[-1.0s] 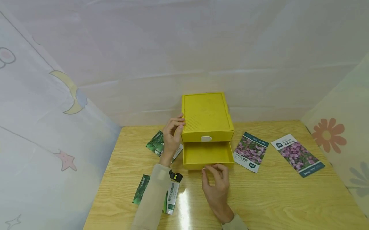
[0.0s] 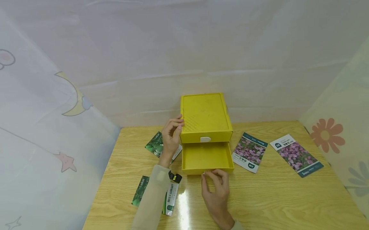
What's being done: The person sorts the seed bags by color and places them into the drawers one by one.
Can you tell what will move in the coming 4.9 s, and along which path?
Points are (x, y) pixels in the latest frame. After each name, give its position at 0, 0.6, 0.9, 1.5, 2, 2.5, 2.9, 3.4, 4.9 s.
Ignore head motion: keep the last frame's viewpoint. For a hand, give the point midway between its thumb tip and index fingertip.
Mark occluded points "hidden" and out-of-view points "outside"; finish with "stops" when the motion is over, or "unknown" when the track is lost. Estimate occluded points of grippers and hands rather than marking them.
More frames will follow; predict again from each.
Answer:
left hand: (186, 126) (186, 126) (186, 126) (186, 125) (186, 126) (185, 126) (176, 137) (172, 154) (147, 181)
right hand: (208, 176) (208, 179) (208, 180) (208, 181) (209, 182) (210, 187) (201, 191) (194, 192) (187, 193)

